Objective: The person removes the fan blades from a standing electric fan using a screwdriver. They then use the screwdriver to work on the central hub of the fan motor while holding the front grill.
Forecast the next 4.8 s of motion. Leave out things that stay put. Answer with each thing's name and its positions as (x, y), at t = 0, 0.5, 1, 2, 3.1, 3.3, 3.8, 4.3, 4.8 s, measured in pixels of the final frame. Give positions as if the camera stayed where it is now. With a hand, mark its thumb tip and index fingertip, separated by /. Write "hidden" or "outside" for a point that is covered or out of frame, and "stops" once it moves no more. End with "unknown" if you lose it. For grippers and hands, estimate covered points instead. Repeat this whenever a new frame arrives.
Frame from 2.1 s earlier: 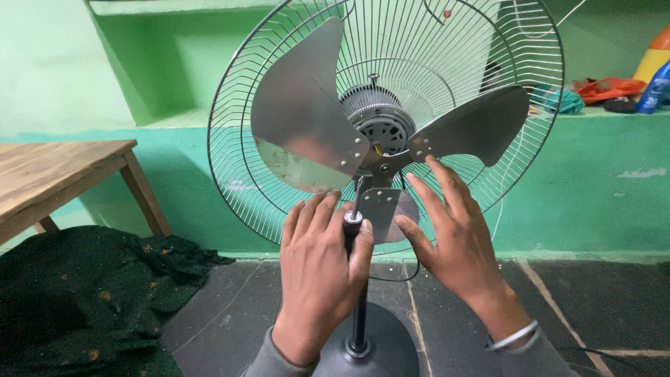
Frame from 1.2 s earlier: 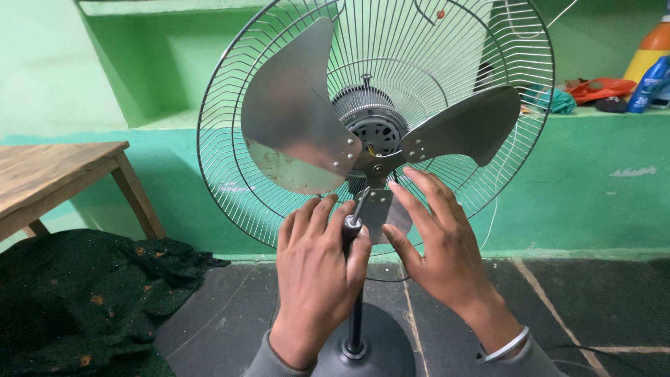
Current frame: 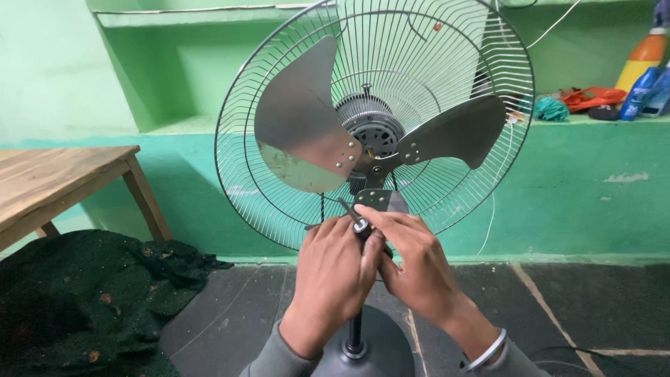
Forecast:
black-handled screwdriver: (360, 225) (452, 175) (415, 112) (416, 105) (396, 138) (392, 145) stops
left hand: (378, 236)/(367, 237) (319, 195)/(288, 156) (310, 193)/(276, 157) (313, 200)/(275, 160) (307, 194)/(272, 155) (299, 188)/(269, 150) (305, 186)/(290, 164) (303, 184)/(306, 192) (306, 191)/(310, 198)
right hand: (374, 246)/(362, 208) (457, 172)/(444, 171) (420, 129)/(410, 110) (411, 141)/(406, 142) (394, 154)/(414, 123) (381, 147)/(416, 137) (400, 153)/(392, 123) (406, 155)/(407, 123) (407, 154)/(408, 122)

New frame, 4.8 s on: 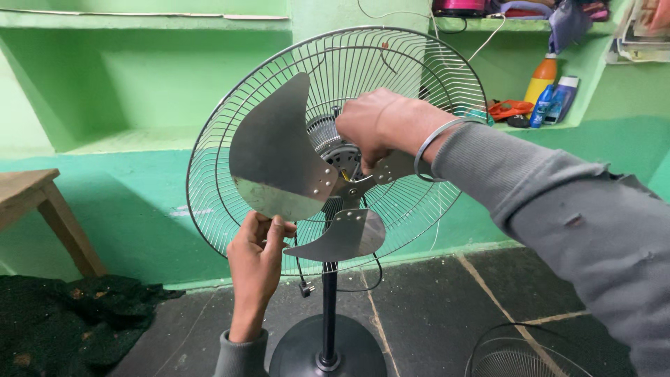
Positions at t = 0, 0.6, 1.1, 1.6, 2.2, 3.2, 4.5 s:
right hand: (370, 175)/(368, 146) (341, 172)/(364, 133) (342, 164)/(373, 147) (355, 159)/(381, 148) (364, 171)/(379, 145) (350, 176)/(381, 140) (369, 162)/(370, 150)

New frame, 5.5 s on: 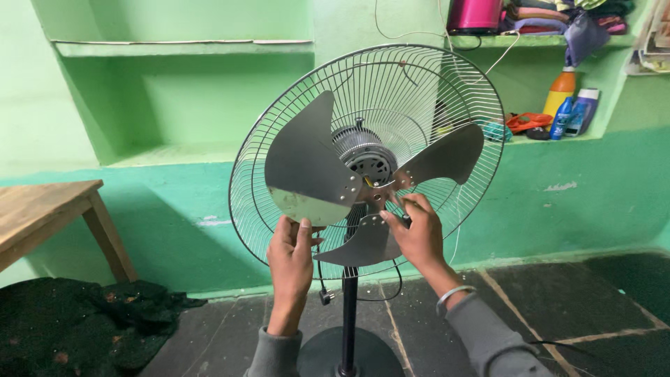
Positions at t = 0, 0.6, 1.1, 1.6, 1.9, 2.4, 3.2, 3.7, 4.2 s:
black-handled screwdriver: (404, 216) (428, 225) (517, 252) (546, 294) (542, 304) (534, 298) (410, 263) (386, 229) (410, 201)
three-blade metal fan propeller: (377, 197) (401, 211) (483, 248) (511, 349) outside outside outside stops
left hand: (305, 220)/(311, 214) (317, 223)/(324, 220) (414, 298)/(411, 284) outside/(489, 374) outside outside (422, 282)/(410, 272) (360, 231)/(352, 230) (258, 224)/(221, 196)
right hand: (382, 215)/(390, 203) (403, 221)/(408, 222) (490, 259)/(498, 258) (531, 300)/(531, 297) (529, 308)/(529, 305) (516, 296)/(517, 301) (430, 250)/(399, 240) (401, 231)/(385, 232) (411, 209)/(409, 190)

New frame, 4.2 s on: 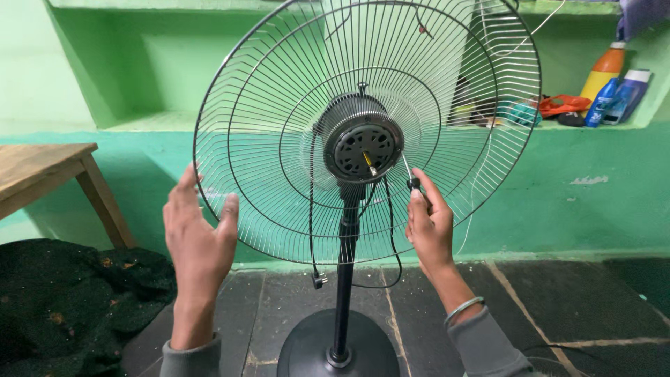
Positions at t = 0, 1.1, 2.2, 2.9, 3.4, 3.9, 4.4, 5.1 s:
black-handled screwdriver: (414, 183) (414, 172) (421, 166) (429, 172) (422, 165) stops
left hand: (233, 200)/(190, 165) (223, 205)/(216, 179) (226, 205)/(210, 168) (228, 203)/(211, 169) (221, 201)/(210, 167) (224, 201)/(210, 166) (225, 205)/(211, 169) (226, 206)/(213, 170)
right hand: (413, 194)/(413, 171) (412, 180)/(413, 162) (421, 158)/(426, 182) (433, 156)/(434, 184) (415, 168)/(433, 189) (421, 156)/(420, 186) (426, 156)/(422, 185) (421, 159)/(429, 189)

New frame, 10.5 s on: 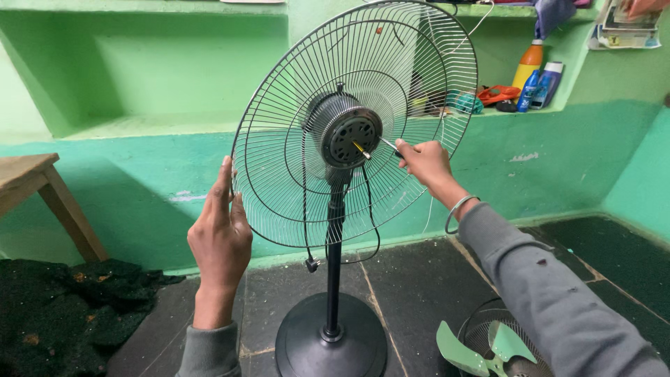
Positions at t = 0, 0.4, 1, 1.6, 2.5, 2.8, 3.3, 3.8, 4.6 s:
left hand: (240, 194)/(224, 160) (240, 196)/(223, 159) (241, 197)/(224, 161) (241, 197)/(225, 159) (258, 209)/(227, 162) stops
right hand: (396, 144)/(403, 168) (390, 152)/(407, 163) (393, 154)/(407, 162) (394, 147)/(405, 166) (394, 146)/(401, 169) (386, 154)/(405, 167) (391, 148)/(405, 167) stops

